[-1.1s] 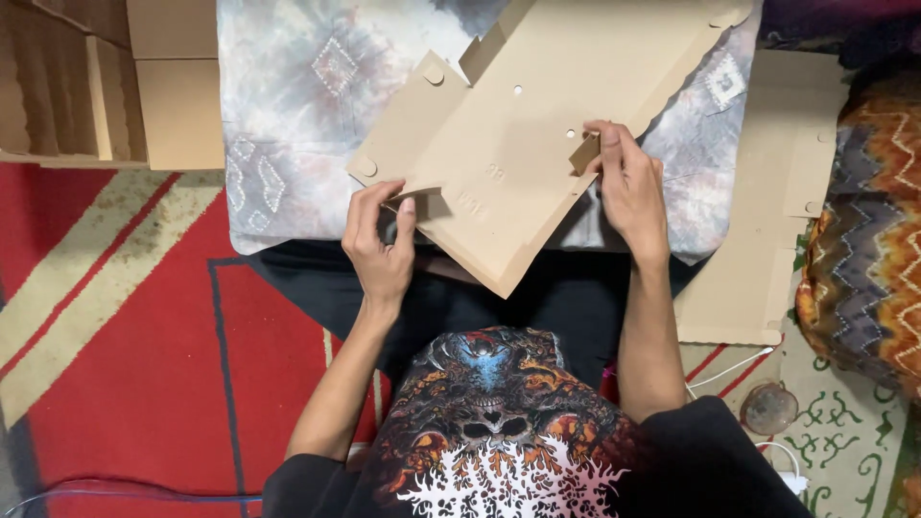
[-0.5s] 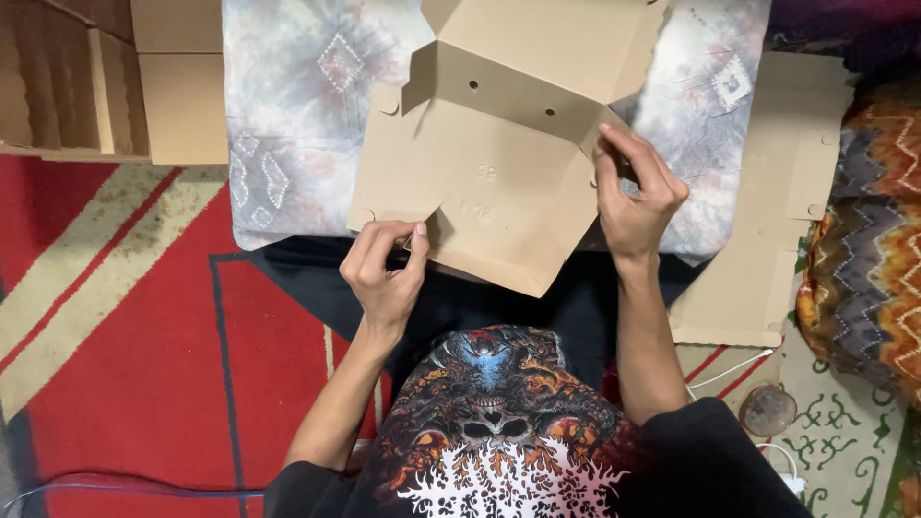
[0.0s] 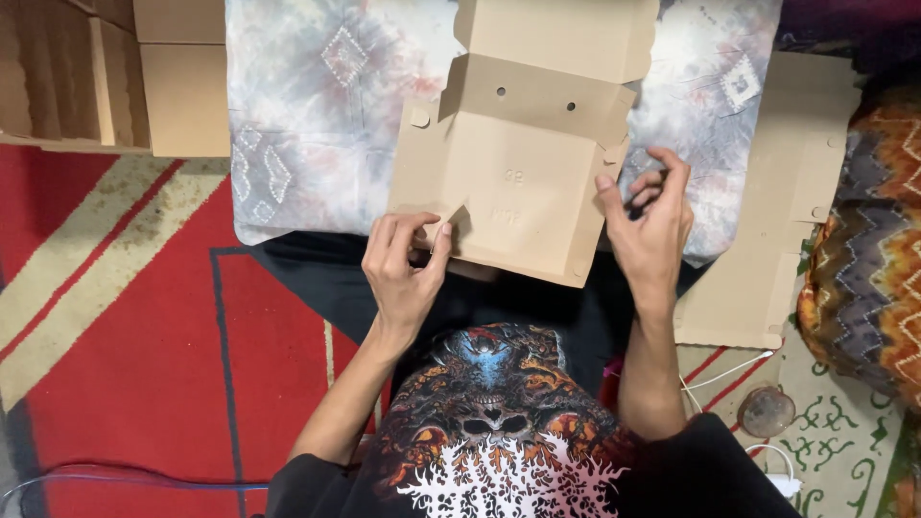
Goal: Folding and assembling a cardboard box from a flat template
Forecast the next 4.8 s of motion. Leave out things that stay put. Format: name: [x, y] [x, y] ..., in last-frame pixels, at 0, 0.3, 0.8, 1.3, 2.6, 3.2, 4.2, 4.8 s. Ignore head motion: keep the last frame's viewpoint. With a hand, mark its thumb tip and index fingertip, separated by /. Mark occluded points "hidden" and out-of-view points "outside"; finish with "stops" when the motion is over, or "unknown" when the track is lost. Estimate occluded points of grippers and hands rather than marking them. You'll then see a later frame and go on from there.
tan die-cut cardboard box template: [531, 118] [530, 124] [491, 145] [472, 140] [429, 102] [411, 109] [403, 121] [399, 122]
left hand: [444, 222]/[436, 218] [437, 196]/[425, 187] [437, 184]/[418, 152] [425, 188]/[396, 157] [521, 197]/[522, 189] [503, 246]/[519, 208] [542, 194]/[547, 190] [534, 210]/[540, 207]
right hand: [602, 177]/[653, 152] [604, 208]/[597, 187] [636, 130]/[670, 93] [628, 221]/[675, 168] [602, 195]/[589, 188] [579, 209]/[584, 195] [564, 214]/[563, 219] [549, 227]/[550, 229]

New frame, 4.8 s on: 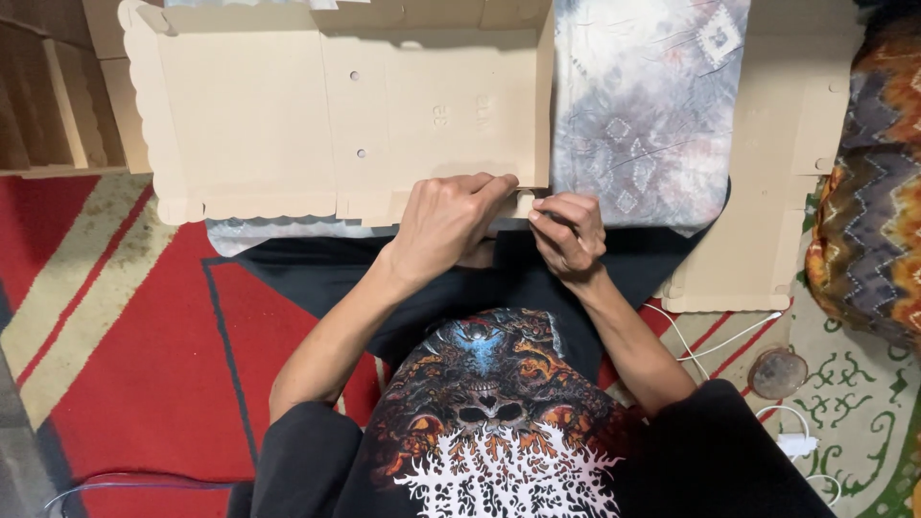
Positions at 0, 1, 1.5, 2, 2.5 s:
left hand: [503, 193]/[511, 189] [497, 206]/[502, 203] [499, 195]/[499, 202] [503, 200]/[505, 199] [503, 204]/[497, 208]
right hand: [525, 209]/[526, 211] [521, 221]/[521, 225] [524, 207]/[522, 211] [539, 188]/[541, 188] [540, 203]/[531, 177]

